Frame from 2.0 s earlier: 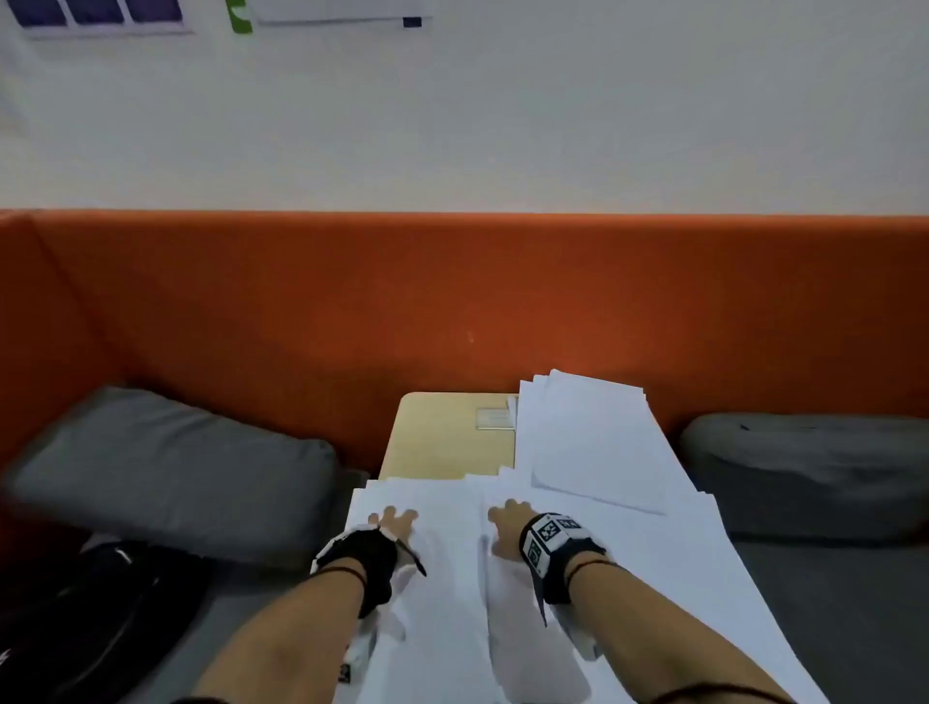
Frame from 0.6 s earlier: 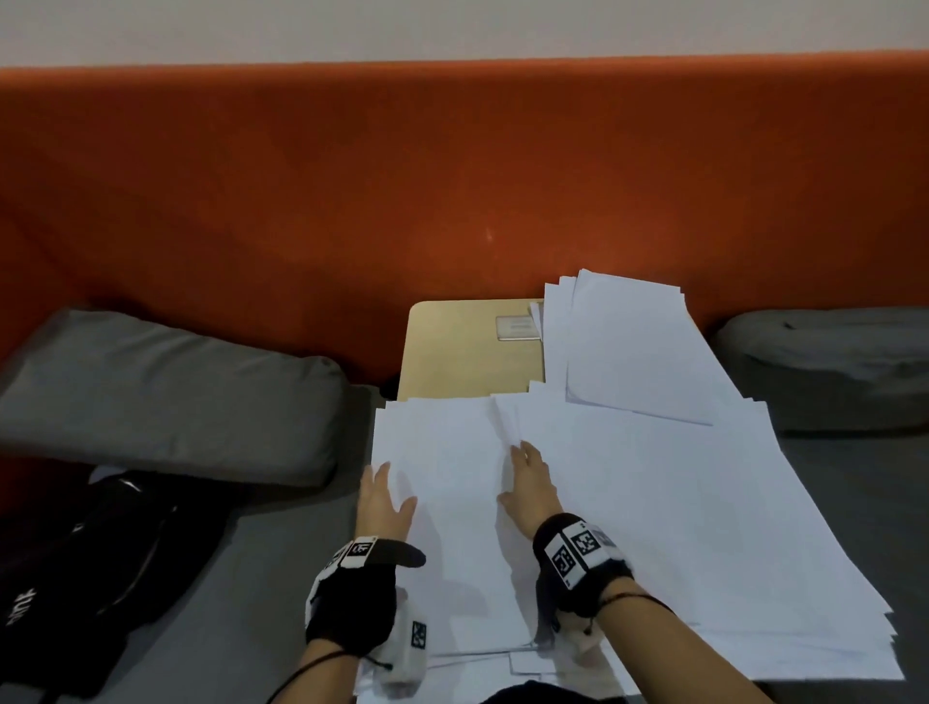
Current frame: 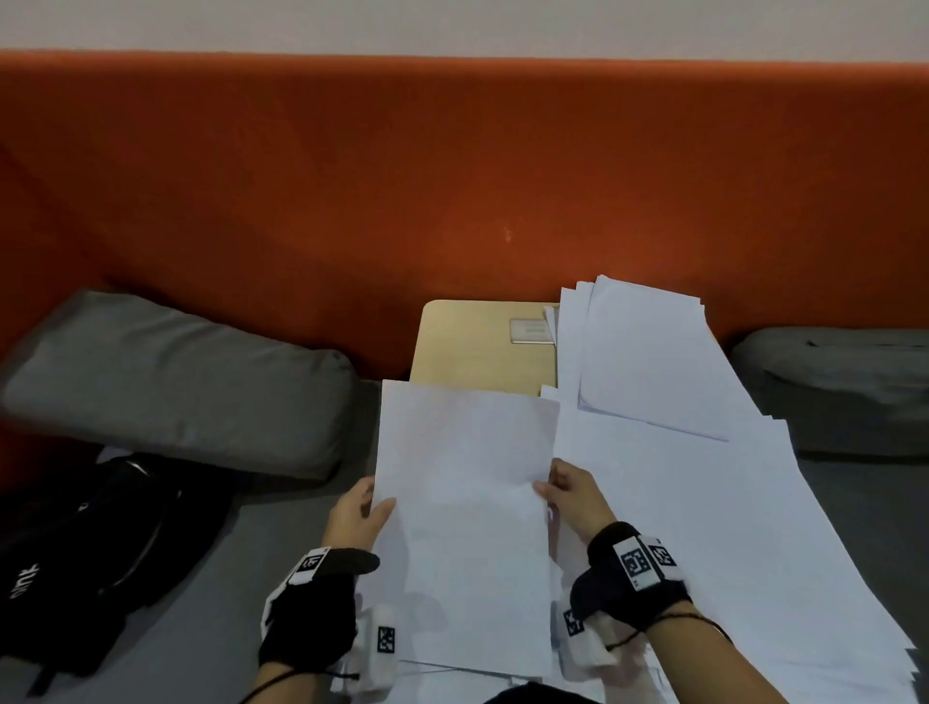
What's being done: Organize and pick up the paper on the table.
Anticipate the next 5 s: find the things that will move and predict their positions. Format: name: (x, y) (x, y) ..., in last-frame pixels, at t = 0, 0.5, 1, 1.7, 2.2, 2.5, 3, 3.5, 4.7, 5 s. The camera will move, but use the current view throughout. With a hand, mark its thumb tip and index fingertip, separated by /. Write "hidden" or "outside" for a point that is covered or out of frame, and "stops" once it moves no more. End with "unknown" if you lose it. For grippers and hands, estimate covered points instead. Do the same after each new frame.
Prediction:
stack of white paper sheets: (464, 523) (462, 525) (466, 509) (500, 424) (477, 504) (478, 505) (480, 502) stops
left hand: (389, 504)/(386, 486) (392, 500)/(386, 479) (395, 472)/(403, 464) (388, 480)/(390, 447) (387, 490)/(380, 485) (393, 488)/(377, 479) (390, 488)/(378, 482) (385, 487)/(384, 484) (389, 482)/(379, 435) (395, 481)/(379, 431)
right hand: (537, 491)/(540, 498) (519, 488)/(512, 469) (519, 475)/(535, 453) (544, 427)/(547, 424) (540, 504)/(541, 497) stops

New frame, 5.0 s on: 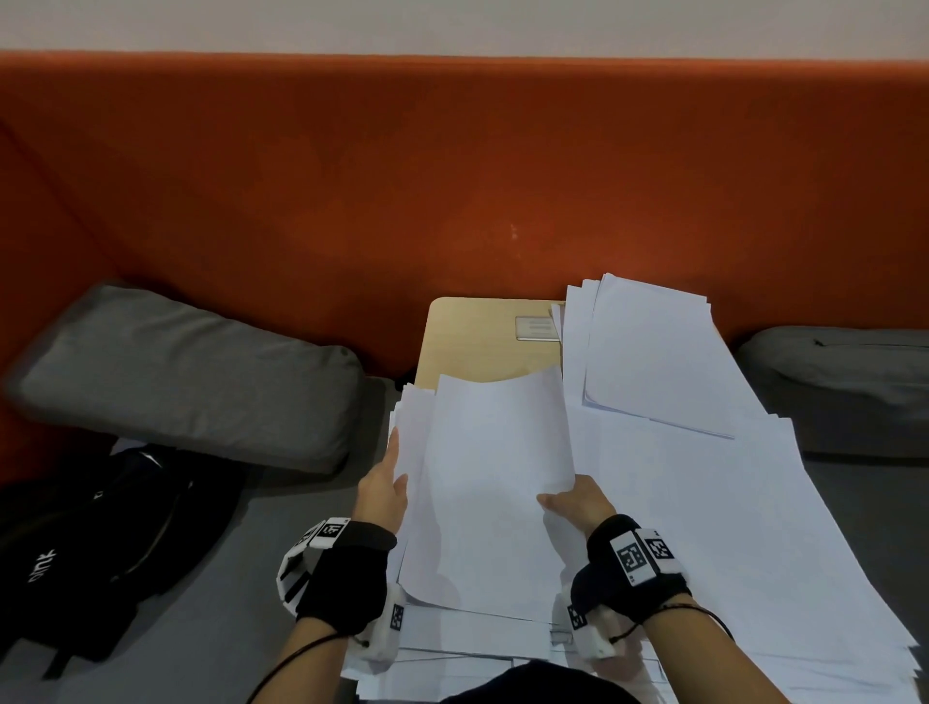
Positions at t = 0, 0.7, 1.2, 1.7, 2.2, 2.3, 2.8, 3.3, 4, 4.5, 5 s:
stack of white paper sheets: (491, 495) (487, 496) (501, 396) (538, 408) (516, 483) (517, 481) (512, 477) (511, 477) (501, 453) (491, 410) (507, 476)
left hand: (401, 472)/(386, 424) (398, 475)/(406, 467) (408, 391)/(407, 358) (415, 470)/(400, 449) (402, 475)/(398, 459) (401, 474)/(399, 453) (394, 475)/(395, 465) (407, 467)/(403, 487) (365, 434)/(369, 425) (429, 409)/(428, 380) (399, 459)/(390, 441)
right hand: (540, 497)/(544, 491) (537, 499)/(545, 494) (557, 404)/(590, 371) (580, 424)/(583, 425) (566, 492)/(578, 488) (566, 492)/(578, 490) (557, 486)/(569, 484) (559, 476)/(566, 477) (575, 469)/(570, 456) (536, 422)/(558, 404) (560, 468)/(566, 464)

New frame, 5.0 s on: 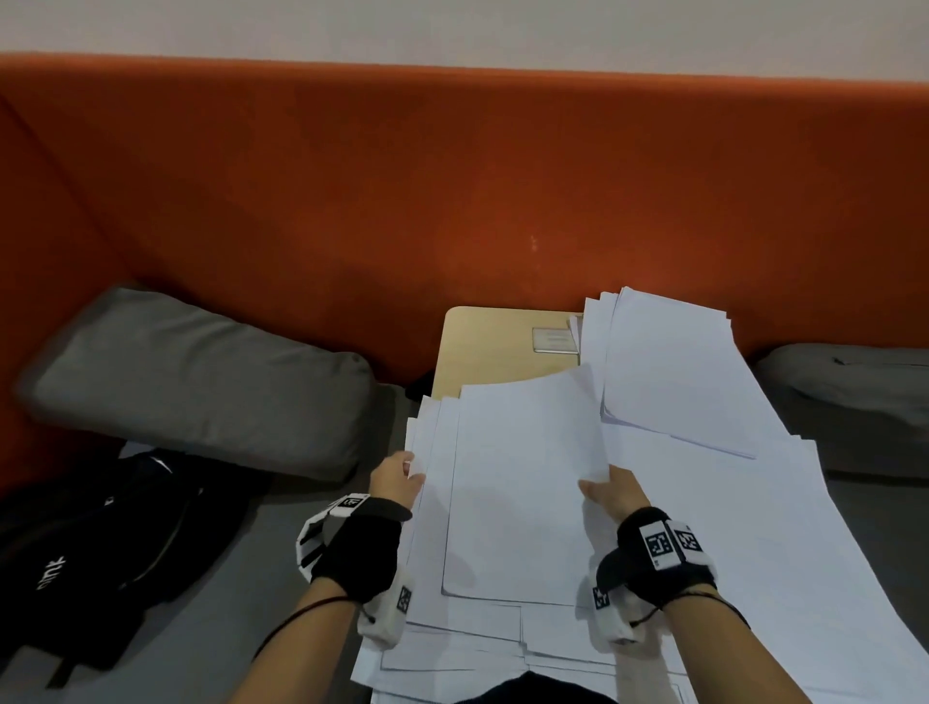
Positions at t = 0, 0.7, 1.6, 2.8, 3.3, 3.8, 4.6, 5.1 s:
stack of white paper sheets: (525, 491) (525, 488) (528, 478) (492, 396) (498, 391) (504, 399) (521, 468) (521, 468)
left hand: (418, 472)/(408, 453) (430, 464)/(426, 452) (428, 463)/(429, 482) (422, 379)/(422, 368) (431, 375)/(434, 365) (452, 439)/(453, 423) (411, 464)/(411, 452) (434, 479)/(417, 437)
right hand: (581, 484)/(586, 480) (580, 483)/(586, 480) (584, 482)/(588, 482) (536, 389)/(537, 386) (546, 386)/(547, 376) (556, 428)/(559, 428) (568, 491)/(578, 497) (568, 491)/(576, 497)

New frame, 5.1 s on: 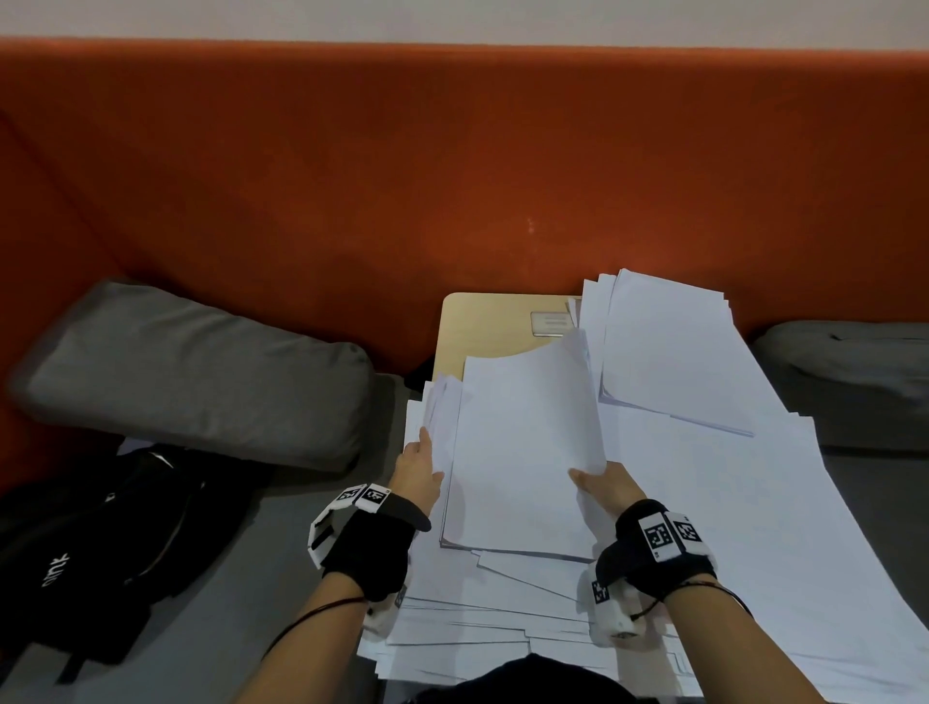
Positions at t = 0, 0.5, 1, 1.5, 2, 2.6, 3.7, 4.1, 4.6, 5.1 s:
stack of white paper sheets: (524, 451) (525, 452) (525, 451) (525, 452) (530, 445) (597, 390) (488, 341) (477, 305) (502, 373) (557, 377)
left hand: (438, 465)/(419, 423) (437, 463)/(423, 442) (436, 445)/(429, 460) (444, 446)/(437, 447) (449, 456)/(449, 452) (363, 371)/(369, 367) (416, 361)/(424, 328) (400, 338)/(397, 313) (447, 341)/(442, 345) (414, 424)/(423, 416)
right hand: (571, 473)/(579, 479) (570, 473)/(579, 478) (571, 471)/(579, 474) (572, 473)/(581, 476) (576, 471)/(585, 476) (622, 436)/(625, 436) (513, 380)/(541, 365) (524, 332)/(527, 318) (542, 350)/(544, 341) (603, 387)/(604, 388)

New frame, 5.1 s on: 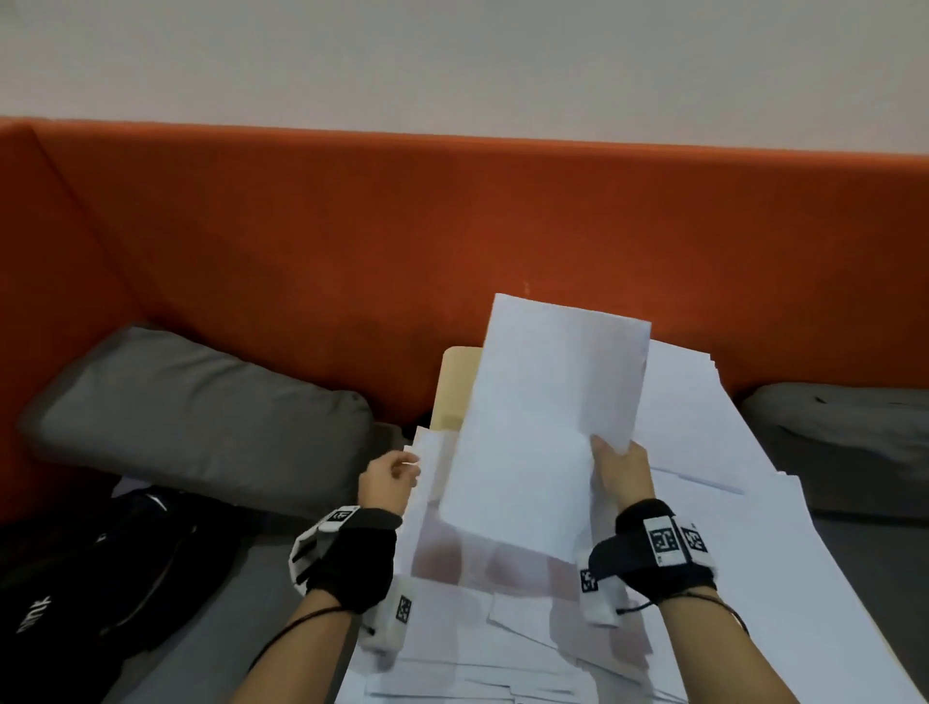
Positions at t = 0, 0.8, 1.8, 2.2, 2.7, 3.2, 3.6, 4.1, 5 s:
stack of white paper sheets: (549, 428) (518, 528) (518, 526) (518, 526) (521, 525) (519, 525) (519, 525) (527, 517) (508, 387)
left hand: (410, 470)/(419, 463) (418, 501)/(405, 483) (434, 503)/(427, 497) (431, 505)/(425, 492) (423, 497)/(427, 446) (424, 503)/(426, 453) (430, 508)/(426, 460) (405, 472)/(413, 463) (428, 386)/(417, 356)
right hand: (592, 439)/(594, 440) (570, 520)/(577, 525) (570, 518)/(579, 522) (570, 518)/(580, 521) (572, 520)/(580, 524) (572, 519)/(580, 525) (570, 519)/(579, 525) (577, 516)/(585, 521) (559, 400)/(570, 382)

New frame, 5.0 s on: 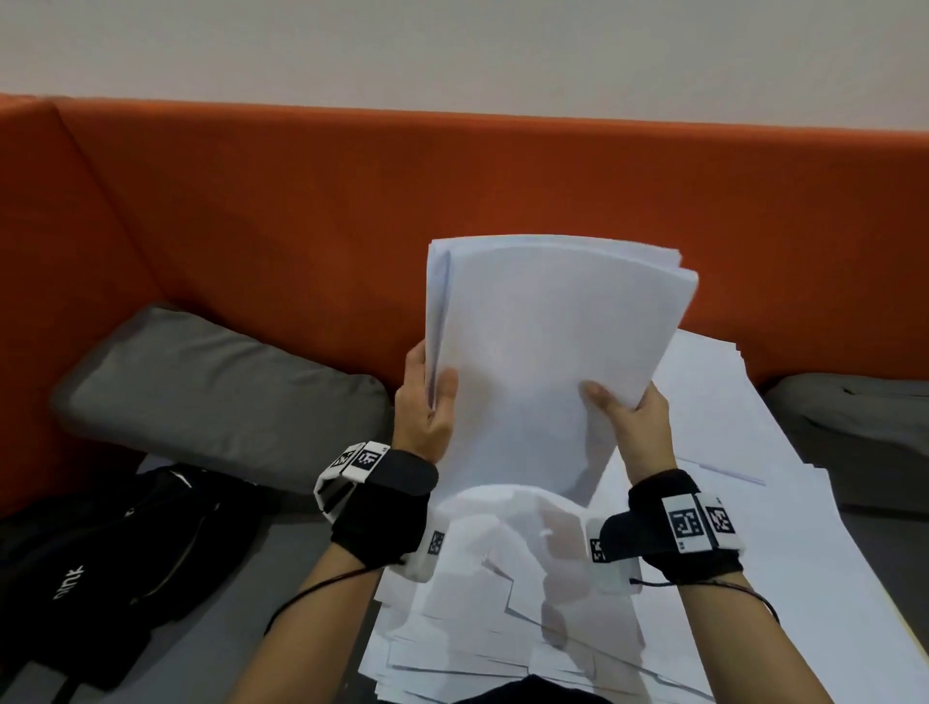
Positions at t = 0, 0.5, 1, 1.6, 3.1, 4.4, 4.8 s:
stack of white paper sheets: (534, 370) (526, 401) (533, 473) (530, 510) (520, 449) (523, 383) (525, 416)
left hand: (454, 367)/(442, 337) (456, 357)/(444, 329) (442, 468)/(420, 453) (440, 483)/(414, 462) (453, 427)/(450, 408) (458, 323)/(444, 298) (453, 463)/(442, 459)
right hand: (586, 385)/(597, 367) (572, 378)/(577, 375) (588, 473)/(596, 477) (583, 504)/(593, 507) (566, 463)/(573, 466) (580, 341)/(583, 339) (577, 420)/(578, 422)

